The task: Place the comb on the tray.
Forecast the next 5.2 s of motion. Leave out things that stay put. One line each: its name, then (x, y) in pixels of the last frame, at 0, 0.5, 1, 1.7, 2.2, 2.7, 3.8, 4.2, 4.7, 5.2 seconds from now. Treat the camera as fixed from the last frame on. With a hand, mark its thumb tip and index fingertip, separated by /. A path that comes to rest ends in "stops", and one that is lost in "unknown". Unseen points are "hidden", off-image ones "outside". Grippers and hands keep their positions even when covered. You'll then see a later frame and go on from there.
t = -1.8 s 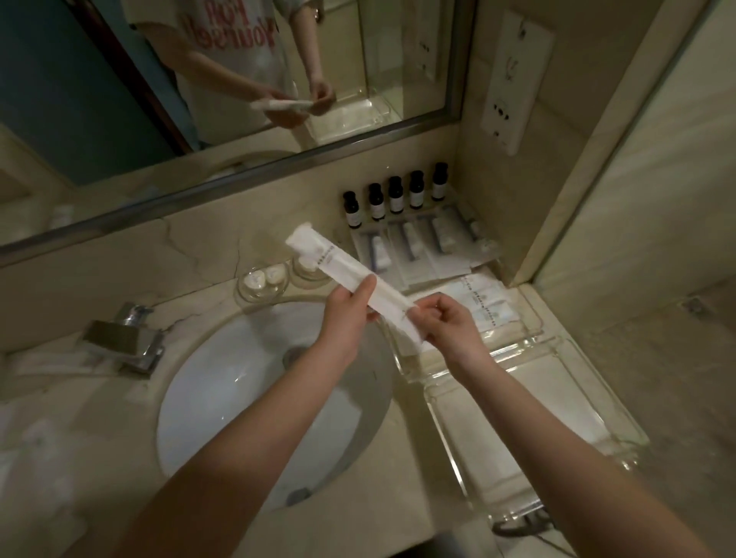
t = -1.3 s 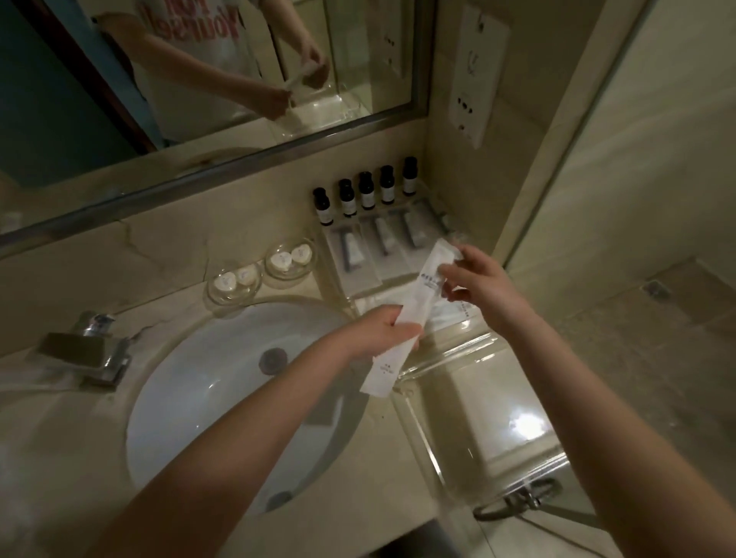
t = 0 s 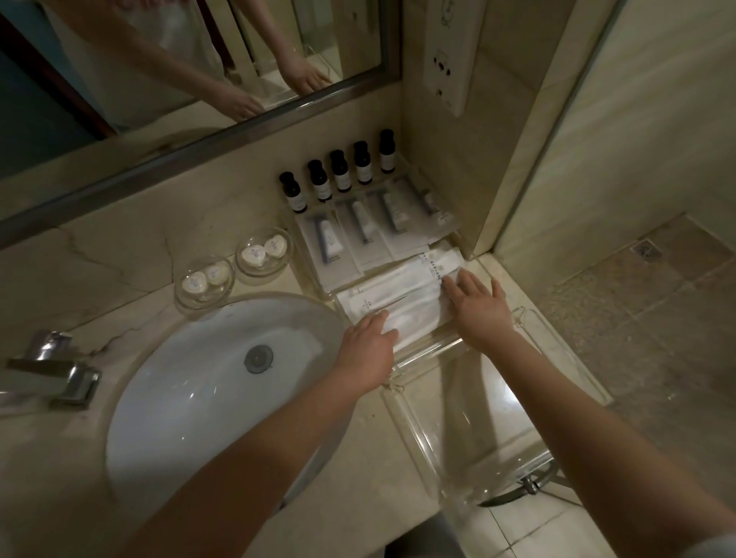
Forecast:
white wrapped comb packet: hidden hidden hidden outside outside outside (3, 444) (240, 385) (378, 361) (393, 360)
white wrapped comb packet: outside outside outside outside outside outside (191, 401) (352, 360) (494, 354) (464, 372)
left hand: (385, 349)/(394, 333) (397, 334)/(383, 301) (384, 324)/(377, 295) (66, 501)/(48, 479) outside outside (127, 404)/(135, 420) (296, 379)/(293, 381) (389, 365)/(386, 357) (398, 366)/(388, 357)
right hand: (457, 303)/(446, 273) (424, 301)/(424, 269) (415, 300)/(419, 263) (140, 454)/(128, 421) outside outside (250, 388)/(256, 385) (390, 324)/(390, 339) (524, 318)/(528, 327) (489, 349)/(499, 352)

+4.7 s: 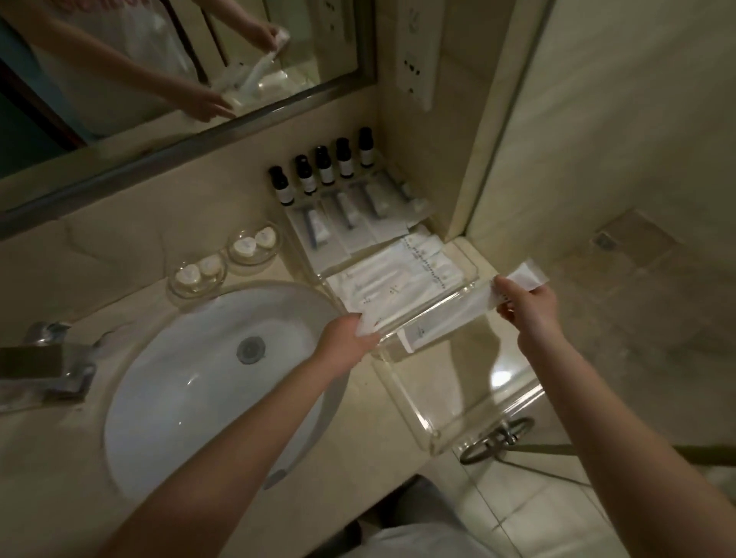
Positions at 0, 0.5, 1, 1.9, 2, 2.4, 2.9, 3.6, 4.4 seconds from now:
white wrapped comb packet: (370, 319) (381, 319) (390, 319) (370, 294) (374, 301) (446, 329) (465, 354) (452, 356) (452, 354)
white wrapped comb packet: (469, 307) (444, 335) stops
left hand: (379, 332)/(376, 327) (387, 333)/(377, 327) (404, 324)/(401, 330) (374, 280)/(388, 283) (382, 287)/(394, 297) (453, 325)/(449, 329) (430, 374)/(435, 346) (428, 375)/(437, 343) (219, 359)/(203, 329)
right hand: (494, 280)/(497, 287) (466, 316)/(476, 319) (440, 274)/(450, 254) (414, 323)/(422, 323) (428, 301)/(429, 292) (467, 274)/(471, 269) (506, 328)/(518, 326) (478, 339)/(492, 315) (264, 345)/(262, 310)

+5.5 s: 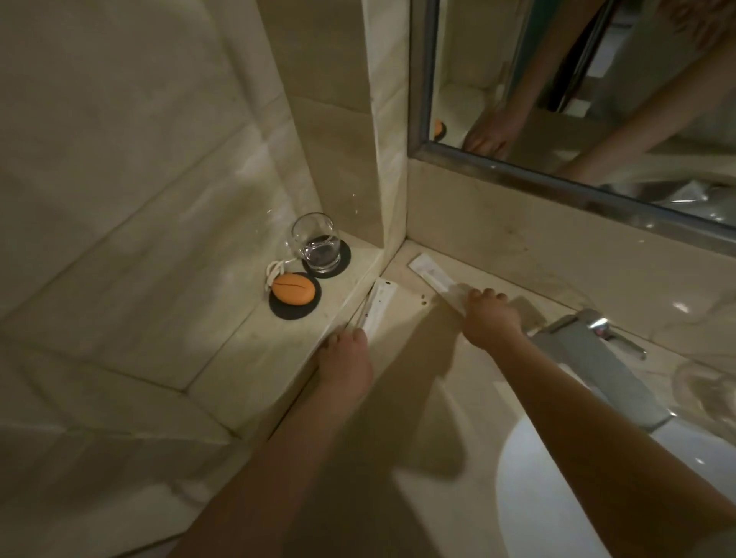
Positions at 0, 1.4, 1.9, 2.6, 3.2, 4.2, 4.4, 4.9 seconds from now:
white wrapped comb packet: (366, 326) outside outside hidden hidden hidden hidden hidden
white wrapped comb packet: (457, 296) outside outside outside outside hidden hidden hidden
left hand: (363, 352)/(359, 331) (694, 509)/(676, 490) outside outside outside outside outside outside
right hand: (473, 315)/(479, 296) outside outside unknown

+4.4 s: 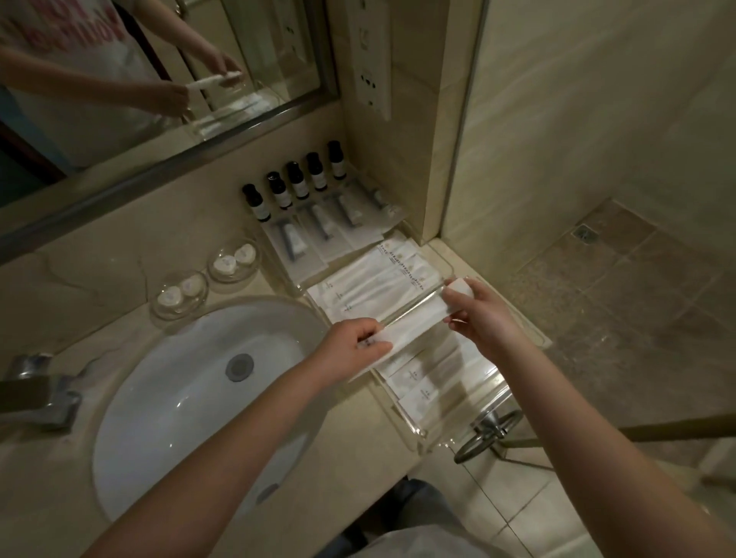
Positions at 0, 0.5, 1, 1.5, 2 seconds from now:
white wrapped comb packet: (408, 328) (432, 313) (448, 331) (467, 382) (462, 384)
left hand: (389, 342)/(376, 351) (389, 281)/(393, 286) (457, 329)/(454, 343) (436, 388)/(440, 354) (438, 391)/(441, 356)
right hand: (442, 290)/(441, 287) (470, 337)/(482, 333) (474, 284)/(471, 263) (501, 340)/(510, 329) (473, 344)/(472, 312)

